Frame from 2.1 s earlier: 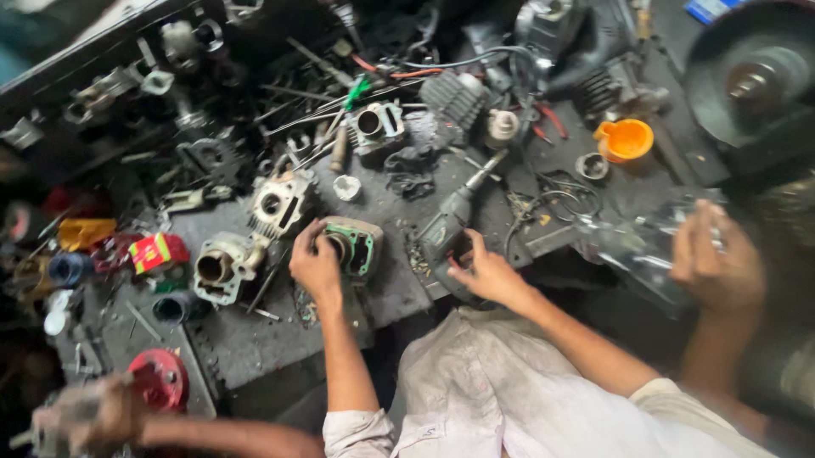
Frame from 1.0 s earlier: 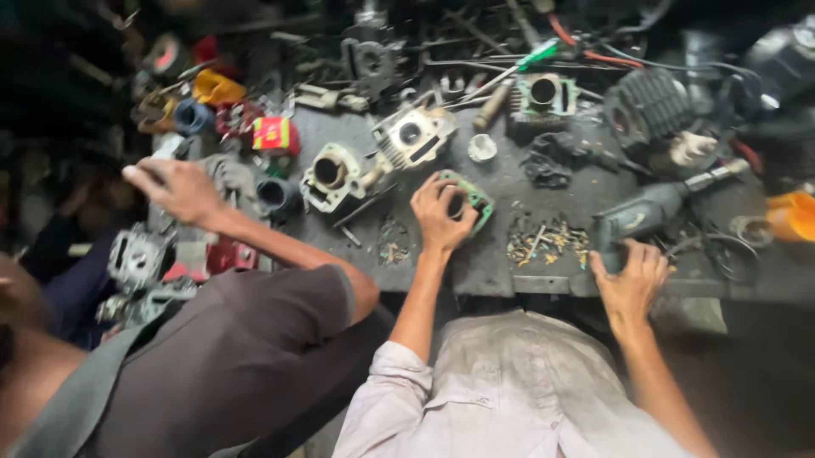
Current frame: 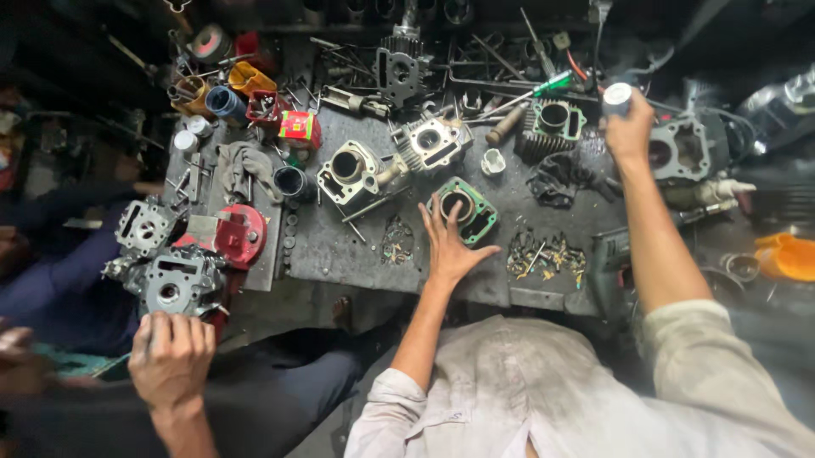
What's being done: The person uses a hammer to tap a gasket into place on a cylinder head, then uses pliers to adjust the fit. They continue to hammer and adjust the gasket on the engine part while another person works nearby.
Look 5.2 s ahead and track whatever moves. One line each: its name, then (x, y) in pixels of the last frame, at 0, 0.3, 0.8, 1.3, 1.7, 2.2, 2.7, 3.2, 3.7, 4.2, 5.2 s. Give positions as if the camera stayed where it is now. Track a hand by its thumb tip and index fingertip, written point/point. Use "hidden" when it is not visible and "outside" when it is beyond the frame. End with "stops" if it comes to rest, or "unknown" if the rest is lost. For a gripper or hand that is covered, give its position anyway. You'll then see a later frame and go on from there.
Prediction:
cylinder block with green gasket: (463, 211) (461, 209) (495, 187) stops
metal engine valve (makeshift hammer): (618, 99) (619, 114) (520, 226) (521, 220) (548, 207) (527, 229) (573, 192) (533, 227) (568, 194) (544, 207) (558, 191)
dark finned cylinder block: (688, 144) (670, 129) (639, 132) stops
left hand: (496, 247)/(459, 200) (485, 241)/(464, 212) (505, 225)/(497, 185) stops
right hand: (607, 104)/(605, 90) (616, 110)/(593, 109) (522, 231)/(520, 226) (528, 232)/(531, 223) (554, 213)/(556, 208) (539, 234)/(550, 232) (573, 210)/(572, 214) (544, 236)/(547, 236) (566, 219)/(566, 214) (552, 219)/(555, 212) (555, 206)/(557, 198)

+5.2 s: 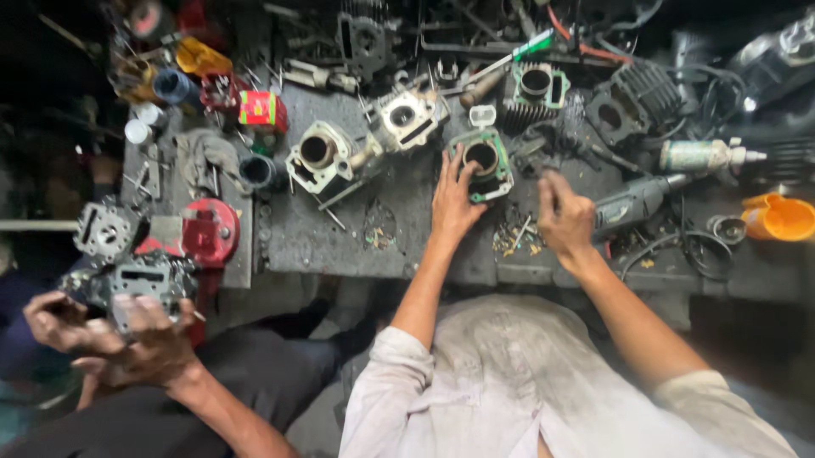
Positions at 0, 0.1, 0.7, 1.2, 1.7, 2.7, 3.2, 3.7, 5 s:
cylinder block with green gasket: (480, 164) (481, 159) (477, 160) (475, 161) (477, 158) (462, 156) (457, 149) (458, 150) (479, 178)
metal engine valve (makeshift hammer): (545, 168) (534, 171) (548, 161) (513, 182) (575, 138) (520, 168) (562, 140) (513, 157) (523, 209)
left hand: (487, 203)/(476, 165) (487, 203)/(476, 164) (485, 206)/(473, 166) (486, 204)/(474, 162) (484, 206)/(475, 167) (473, 200)/(447, 143) (473, 189)/(456, 157) (473, 184)/(458, 152) (477, 215)/(477, 183)
right hand: (542, 183)/(544, 175) (532, 193)/(531, 177) (551, 181)/(543, 172) (526, 194)/(528, 188) (569, 169)/(564, 162) (533, 190)/(536, 183) (555, 164)/(550, 162) (526, 165)/(529, 163) (535, 222)/(537, 218)

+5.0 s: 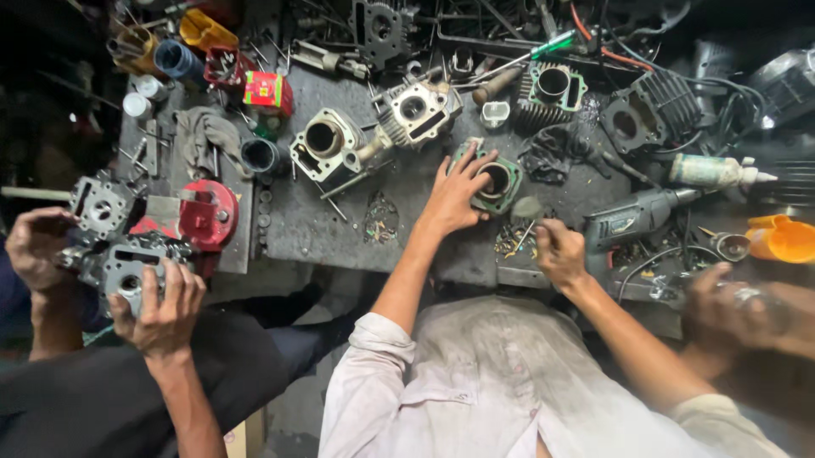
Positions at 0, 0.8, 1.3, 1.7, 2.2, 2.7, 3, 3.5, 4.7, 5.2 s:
metal engine valve (makeshift hammer): (530, 214) (549, 208) (527, 216) (534, 208) (571, 194) (540, 192) (539, 191) (575, 180) (535, 220) (571, 205)
left hand: (484, 217)/(487, 185) (497, 207)/(489, 181) (502, 206)/(491, 179) (503, 204)/(491, 180) (498, 207)/(488, 181) (499, 204)/(487, 179) (499, 207)/(487, 183) stops
right hand: (541, 228)/(543, 224) (551, 215)/(549, 211) (531, 227)/(530, 223) (545, 224)/(547, 223) (561, 216)/(553, 215) (552, 210)/(552, 205) (552, 206)/(554, 202) (572, 198)/(565, 197) (540, 225)/(541, 224) (569, 215)/(563, 218)

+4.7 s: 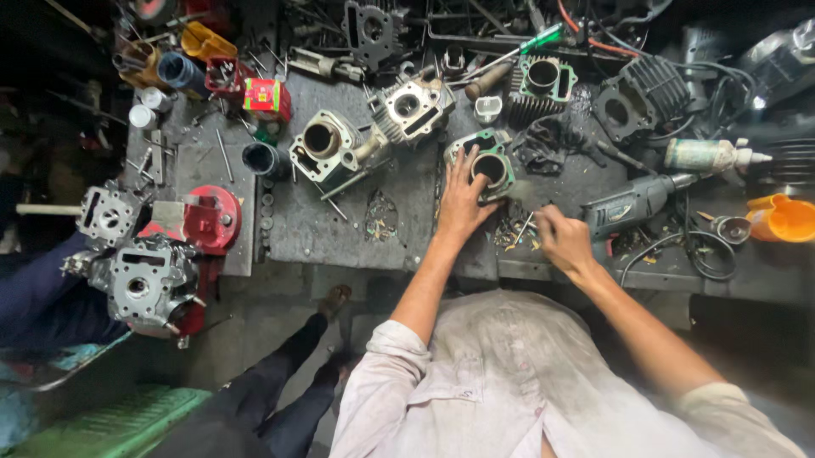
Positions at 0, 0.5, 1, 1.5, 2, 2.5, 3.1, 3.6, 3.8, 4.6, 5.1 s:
cylinder block with green gasket: (483, 165) (483, 168) (482, 164) (482, 167) (481, 163) (478, 169) (478, 160) (476, 161) (477, 163) (487, 169) (489, 180)
metal engine valve (makeshift hammer): (535, 214) (571, 198) (519, 209) (567, 201) (521, 205) (570, 198) (529, 198) (563, 167) (538, 185) (565, 173) (561, 167)
left hand: (496, 205)/(486, 183) (495, 205)/(484, 183) (496, 204)/(484, 184) (495, 204)/(481, 180) (492, 203)/(482, 180) (488, 204)/(478, 178) (491, 200)/(479, 173) (490, 201)/(478, 180) (491, 199)/(479, 177) (480, 209)/(479, 180) (505, 212)/(490, 180)
right hand: (540, 218)/(541, 218) (569, 208)/(563, 211) (532, 221)/(530, 215) (559, 210)/(552, 213) (531, 227)/(532, 224) (562, 207)/(557, 210) (542, 215)/(543, 217) (565, 195)/(565, 198) (548, 198)/(552, 201) (565, 197)/(564, 195) (572, 188)/(578, 181)

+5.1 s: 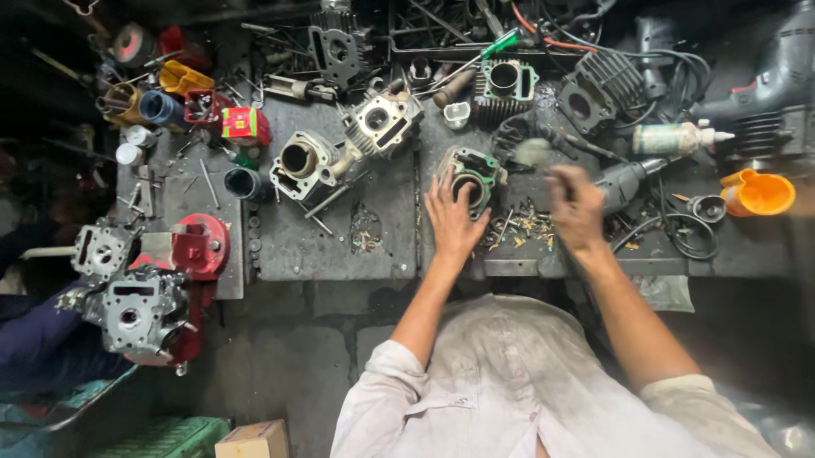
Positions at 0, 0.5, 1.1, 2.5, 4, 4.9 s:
metal engine valve (makeshift hammer): (537, 160) (552, 153) (552, 165) (532, 178) stops
left hand: (490, 211)/(470, 181) (488, 208)/(470, 181) (487, 203)/(469, 177) (465, 198)/(473, 155) (471, 200)/(475, 156) (420, 190)/(411, 173)
right hand: (550, 180)/(555, 172) (549, 171)/(547, 170) (546, 170)/(546, 173) (475, 201)/(479, 190) (475, 199)/(478, 189) (523, 140)/(532, 132)

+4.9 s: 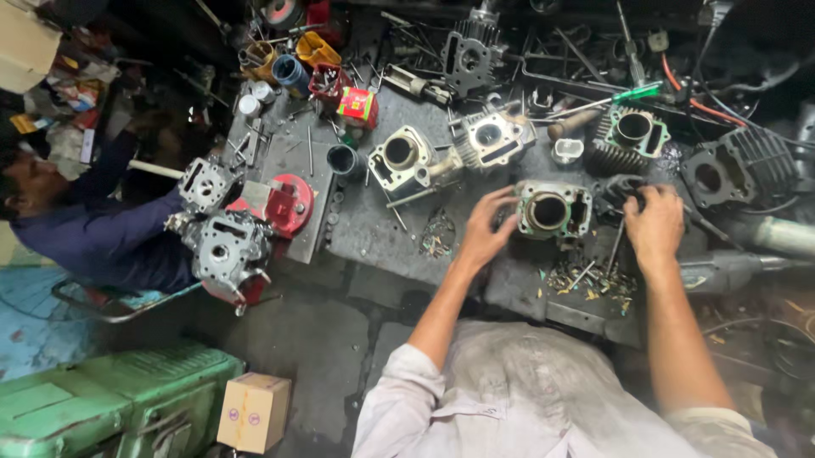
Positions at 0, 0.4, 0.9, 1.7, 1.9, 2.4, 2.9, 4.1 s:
silver cylinder head with intake pipe: (492, 136) (505, 138) (517, 146) (512, 135) stops
left hand: (517, 217)/(513, 198) (464, 184)/(455, 163) (524, 189)/(484, 139) (618, 196)/(610, 174) (616, 192)/(607, 176) (618, 192)/(609, 179) (614, 196)/(607, 183) (619, 192)/(614, 178)
right hand: (630, 198)/(641, 192) (638, 191)/(661, 182) (655, 229)/(675, 213) (675, 340)/(678, 325) (693, 351)/(729, 327) (707, 304)/(719, 287) (749, 290)/(791, 291) (729, 262)/(734, 259)

